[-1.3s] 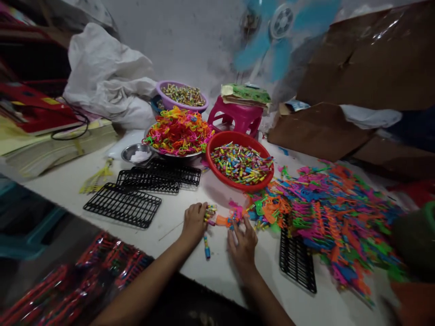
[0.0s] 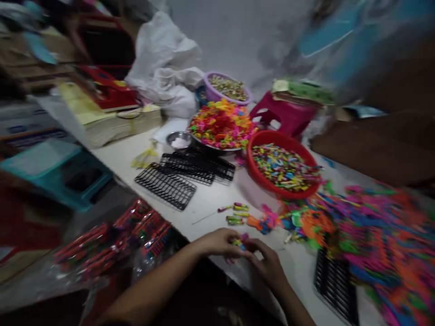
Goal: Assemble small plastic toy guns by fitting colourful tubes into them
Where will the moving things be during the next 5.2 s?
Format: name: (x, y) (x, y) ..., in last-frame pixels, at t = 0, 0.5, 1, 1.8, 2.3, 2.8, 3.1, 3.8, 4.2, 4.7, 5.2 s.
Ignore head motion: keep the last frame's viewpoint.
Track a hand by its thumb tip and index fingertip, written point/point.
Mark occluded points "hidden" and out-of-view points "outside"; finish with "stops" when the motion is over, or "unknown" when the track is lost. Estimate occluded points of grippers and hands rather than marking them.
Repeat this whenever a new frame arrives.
bunch of colourful tubes: (238, 243) (231, 223) (250, 232) (253, 236) (240, 221) (251, 224) (251, 223) (257, 230) (260, 233) (261, 240) (239, 222)
pink toy gun: (269, 216) (269, 216) (269, 216) (269, 216) (271, 214) (254, 218) (252, 217) (292, 231) (275, 230) (275, 236) hidden
orange toy gun: (255, 223) (255, 223) (255, 223) (255, 223) (255, 223) (275, 227) (273, 228) (278, 226) stops
left hand: (249, 254)/(248, 247) (235, 226)/(235, 226) (246, 227)/(252, 226) (264, 242)/(264, 230) (248, 220)/(245, 220) (268, 231)/(260, 230) (270, 229)/(261, 227) (280, 240)/(266, 236) (279, 241)/(269, 241) (276, 247)/(267, 256) (256, 228)/(247, 222)
right hand: (247, 247)/(245, 241) (242, 234)/(245, 232) (246, 237)/(248, 237) (251, 245)/(248, 232) (283, 229)/(280, 216) (287, 228)/(277, 230) (282, 229)/(275, 230) (301, 232)/(296, 240) (287, 232)/(282, 241) (284, 240)/(278, 247) (317, 234)/(320, 236)

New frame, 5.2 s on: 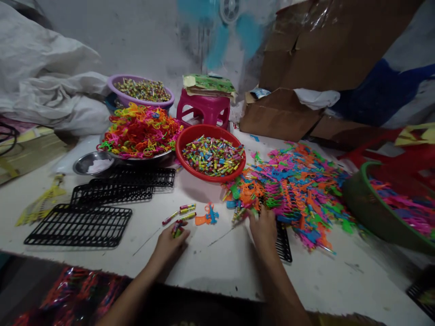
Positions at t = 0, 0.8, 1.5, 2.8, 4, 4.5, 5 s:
bunch of colourful tubes: (178, 229) (191, 226) (186, 225) (194, 229) hidden (185, 223) (185, 215)
orange toy gun: (202, 219) (206, 213) (200, 220) (215, 231) hidden hidden hidden
blue toy gun: (213, 214) (216, 218) (209, 236) (212, 214) hidden hidden hidden
green toy gun: hidden hidden hidden hidden (232, 190) (225, 202) (205, 216)
left hand: (193, 228)/(189, 224) (205, 229)/(202, 225) (200, 228)/(194, 237) (207, 229)/(203, 231) unknown
right hand: (244, 206)/(248, 206) (217, 214)/(219, 216) (208, 252)/(208, 215) (214, 218)/(215, 225) (231, 189)/(231, 190) (230, 196)/(232, 201) (213, 219)/(216, 220)

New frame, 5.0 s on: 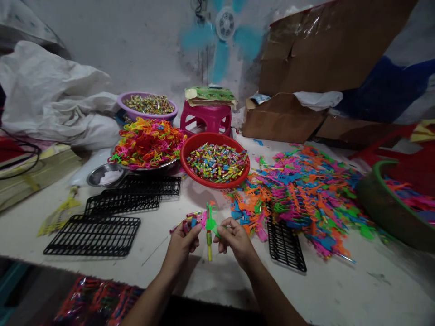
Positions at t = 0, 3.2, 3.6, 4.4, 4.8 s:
bunch of colourful tubes: (191, 224) (179, 222) (169, 223) (181, 237) (190, 234)
blue toy gun: hidden (249, 214) (219, 216) (223, 216) (225, 206)
orange toy gun: hidden (250, 228) (221, 242) stops
pink toy gun: hidden (231, 213) (211, 217) stops
left hand: (200, 224)/(198, 220) (182, 226)/(182, 220) (174, 225)/(174, 224) (193, 241)/(193, 237) (201, 234)/(202, 234)
right hand: (219, 227)/(222, 228) (232, 222)/(235, 210) (223, 226)/(226, 210) (201, 236)/(195, 232) (220, 210)/(224, 213)

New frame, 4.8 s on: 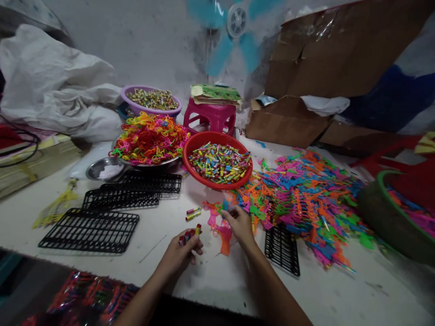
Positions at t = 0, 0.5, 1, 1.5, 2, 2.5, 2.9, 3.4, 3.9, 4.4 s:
blue toy gun: (226, 208) (220, 229) hidden hidden hidden hidden hidden hidden hidden hidden
pink toy gun: hidden hidden (229, 211) (221, 206) (214, 222) (220, 224) (263, 210) hidden hidden hidden
orange toy gun: (225, 241) (225, 241) (225, 241) (225, 241) (225, 241) (225, 241) (225, 241) (225, 241) (216, 224) (220, 218)
pink toy gun: (213, 220) (213, 220) (213, 220) (213, 220) (213, 220) (213, 220) (213, 220) (213, 220) (206, 233) (207, 218)
left hand: (201, 235)/(202, 235) (206, 238)/(208, 235) (204, 234)/(203, 231) (199, 225)/(197, 225) (207, 232)/(207, 238) (207, 235)/(207, 235) (199, 229)/(199, 229) (199, 227)/(197, 225) (207, 224)/(205, 221) (209, 234)/(205, 232)
right hand: (221, 212)/(224, 215) (217, 222)/(218, 224) (251, 209)/(255, 206) (212, 204)/(216, 208) (214, 225)/(211, 221) (212, 223)/(214, 230) (250, 209)/(255, 208) (214, 214)/(219, 212) (221, 225)/(220, 231) (226, 227)/(220, 230)

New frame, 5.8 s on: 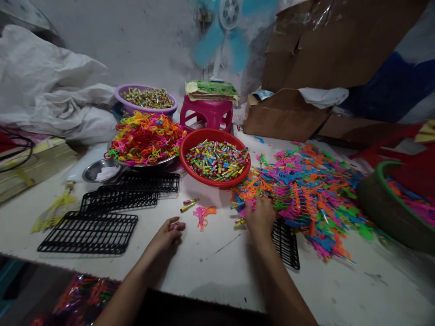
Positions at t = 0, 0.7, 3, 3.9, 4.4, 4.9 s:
orange toy gun: (210, 211) (208, 222) hidden hidden (193, 215) (192, 241)
pink toy gun: hidden hidden hidden (427, 158) (167, 234) (180, 227)
blue toy gun: hidden hidden hidden hidden (193, 227) (201, 245)
left hand: (186, 228)/(183, 217) (195, 229)/(194, 218) unknown
right hand: (240, 201)/(245, 197) (209, 219)/(208, 227) outside outside (194, 251)/(186, 251) (198, 250)/(199, 238)

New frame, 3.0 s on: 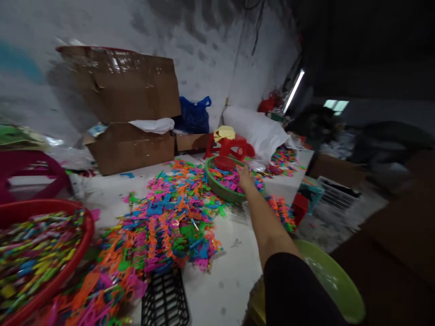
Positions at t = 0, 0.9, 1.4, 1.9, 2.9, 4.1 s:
pink toy gun: hidden (197, 165) hidden outside stops
right hand: (240, 182)/(237, 169) (207, 174)/(200, 169) unknown

